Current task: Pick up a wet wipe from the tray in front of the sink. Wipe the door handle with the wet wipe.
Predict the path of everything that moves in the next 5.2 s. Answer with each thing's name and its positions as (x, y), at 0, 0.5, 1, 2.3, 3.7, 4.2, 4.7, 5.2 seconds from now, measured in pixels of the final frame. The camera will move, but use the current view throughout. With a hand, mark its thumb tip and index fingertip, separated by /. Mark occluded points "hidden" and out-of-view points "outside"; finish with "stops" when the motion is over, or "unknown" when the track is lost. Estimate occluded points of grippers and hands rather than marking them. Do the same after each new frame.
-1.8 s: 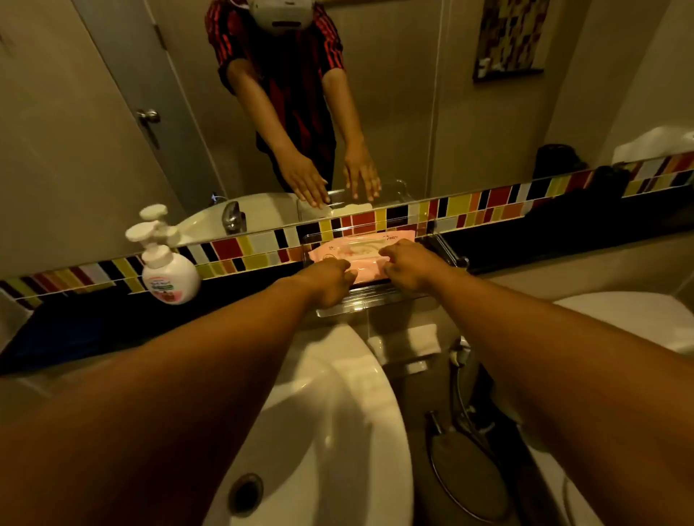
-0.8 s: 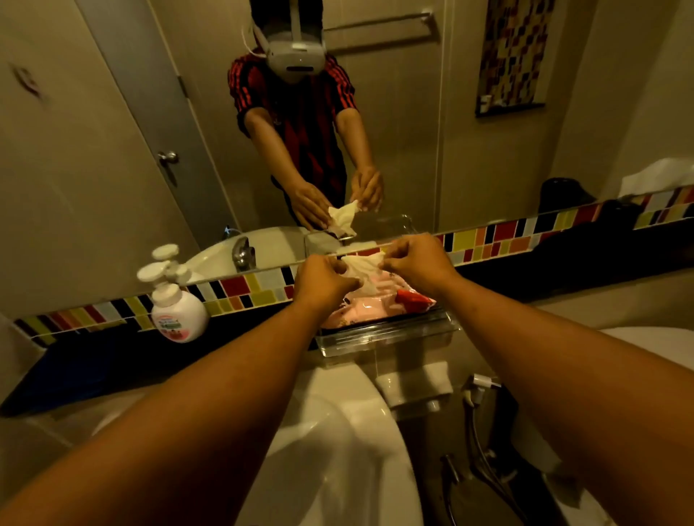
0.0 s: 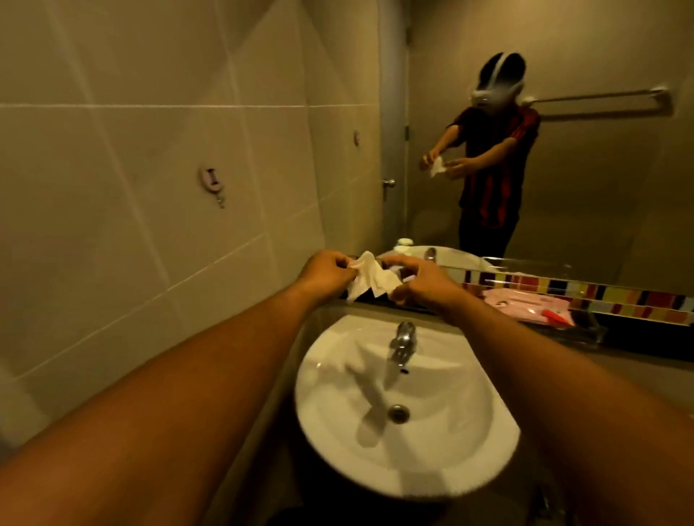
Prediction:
white wet wipe: (372, 277) (153, 350) (14, 419) outside outside outside outside outside
left hand: (353, 271)/(360, 276) (124, 313)/(127, 330) outside/(6, 381) outside outside outside outside outside
right hand: (391, 298)/(380, 266) (178, 327)/(174, 332) (43, 420)/(52, 388) (20, 501)/(17, 495) outside outside outside outside

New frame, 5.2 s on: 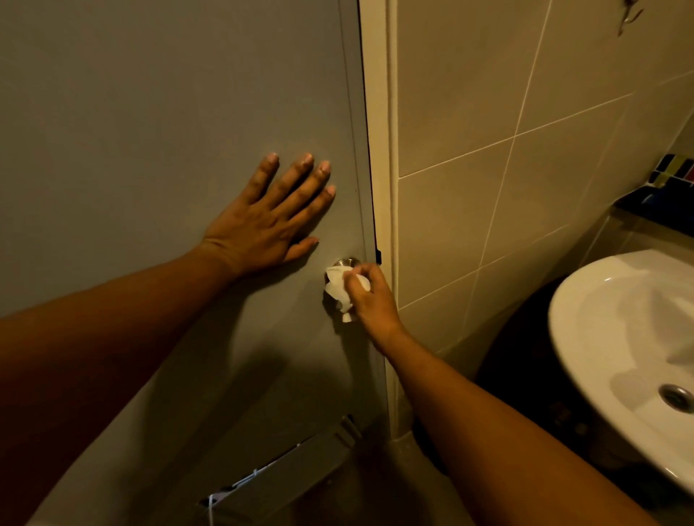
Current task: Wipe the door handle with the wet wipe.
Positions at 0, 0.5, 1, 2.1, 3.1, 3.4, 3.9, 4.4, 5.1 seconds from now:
white wet wipe: (344, 289) (346, 287) (348, 285) (346, 286) (349, 290) (356, 293) (366, 290) (358, 273) (358, 267)
left hand: (319, 237)/(334, 180) (318, 233)/(334, 180) (316, 232)/(333, 180) (317, 233)/(333, 180) (314, 234)/(328, 185) (346, 287)/(344, 276) (374, 284)/(361, 269) (364, 275)/(346, 274) (363, 273)/(355, 264)
right hand: (347, 274)/(347, 274) (334, 283)/(341, 273) (341, 275)/(346, 271) (335, 302)/(337, 279) (356, 293)/(356, 264) (371, 296)/(365, 276) (394, 290)/(392, 259) (411, 223)/(363, 190) (410, 226)/(360, 191)

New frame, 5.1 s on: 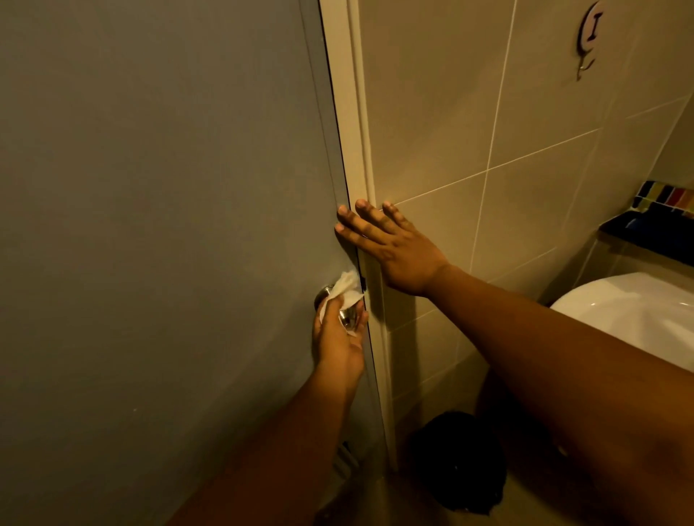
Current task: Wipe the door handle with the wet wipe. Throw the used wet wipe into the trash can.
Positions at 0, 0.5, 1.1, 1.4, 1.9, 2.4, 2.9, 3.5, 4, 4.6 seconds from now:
white wet wipe: (343, 293) (344, 314) (340, 317) (339, 307) (335, 302) (343, 317) (379, 376) (489, 412) (483, 437) (476, 437)
left hand: (347, 299)/(339, 290) (358, 335)/(333, 298) (337, 327)/(326, 304) (341, 327)/(332, 308) (339, 326)/(328, 310) (340, 337)/(340, 324) (365, 370)/(364, 368) (475, 397)/(472, 399) (466, 428)/(461, 424) (456, 422)/(454, 423)
right hand: (389, 254)/(340, 223) (372, 289)/(354, 255) (355, 324)/(356, 304) (349, 321)/(346, 302) (345, 323)/(337, 302) (353, 335)/(352, 339) (400, 381)/(397, 386) (510, 412)/(511, 423) (505, 448)/(502, 445) (491, 448)/(490, 444)

